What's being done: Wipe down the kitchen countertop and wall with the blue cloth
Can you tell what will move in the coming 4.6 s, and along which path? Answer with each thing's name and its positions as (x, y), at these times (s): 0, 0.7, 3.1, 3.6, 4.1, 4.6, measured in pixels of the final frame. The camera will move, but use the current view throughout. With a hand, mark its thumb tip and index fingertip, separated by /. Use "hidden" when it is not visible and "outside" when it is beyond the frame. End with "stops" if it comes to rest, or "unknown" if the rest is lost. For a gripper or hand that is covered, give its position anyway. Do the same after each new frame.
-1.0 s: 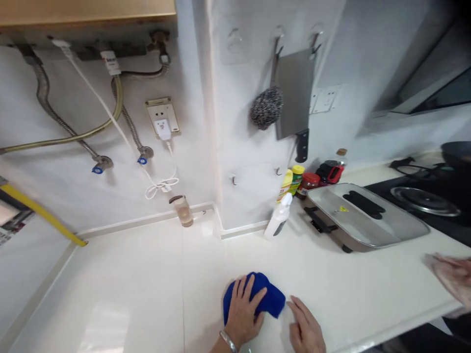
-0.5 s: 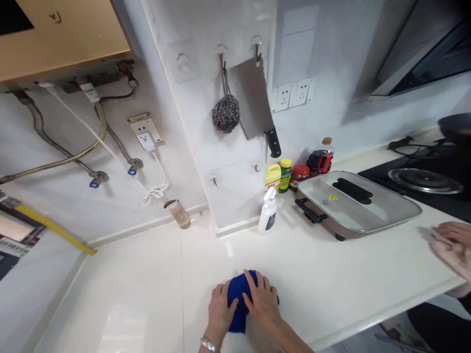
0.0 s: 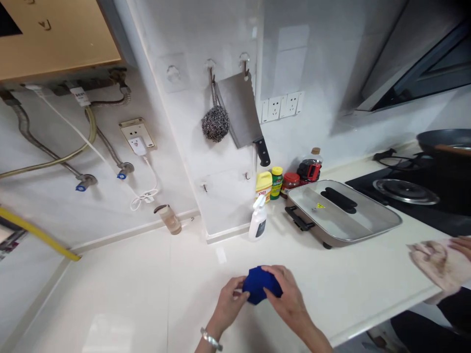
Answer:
blue cloth: (261, 284) (281, 297) (312, 272) (359, 291) (315, 266) (242, 293)
left hand: (245, 295)/(247, 282) (195, 298)/(193, 285) stops
right hand: (269, 289)/(263, 271) (266, 298)/(268, 279) (299, 275)/(299, 260) (344, 288)/(346, 273) (301, 262)/(309, 251) (228, 314)/(227, 287)

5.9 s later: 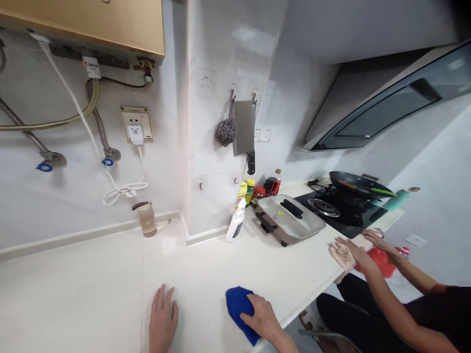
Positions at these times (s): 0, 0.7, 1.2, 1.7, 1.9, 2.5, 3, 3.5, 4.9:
blue cloth: (242, 310) (262, 290) (244, 301) (241, 286) (247, 292) (297, 285) (236, 264) (204, 254) (280, 306)
right hand: (245, 315)/(244, 299) (266, 281)/(271, 276) (249, 335)/(233, 314) (242, 285)/(242, 269) (235, 299)/(233, 280) (283, 280)/(285, 270) (227, 266)/(227, 253) (190, 261)/(192, 248) (269, 312)/(266, 293)

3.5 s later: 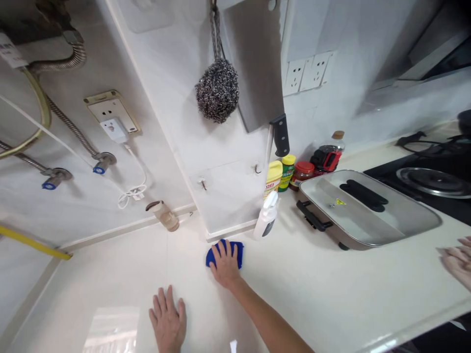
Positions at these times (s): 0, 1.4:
blue cloth: (224, 255) (330, 340)
right hand: (209, 264)/(212, 248) (312, 344)/(308, 316)

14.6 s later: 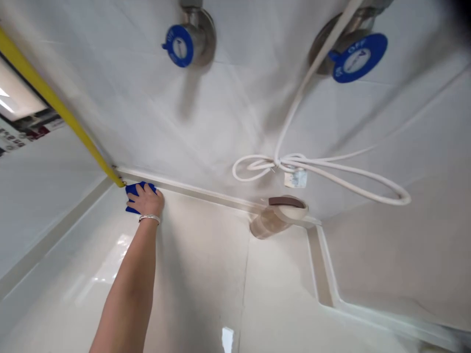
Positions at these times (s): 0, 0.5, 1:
blue cloth: (140, 197) (200, 212) (235, 256)
left hand: (156, 191)/(146, 186) (214, 216)/(211, 204) (248, 266)/(249, 249)

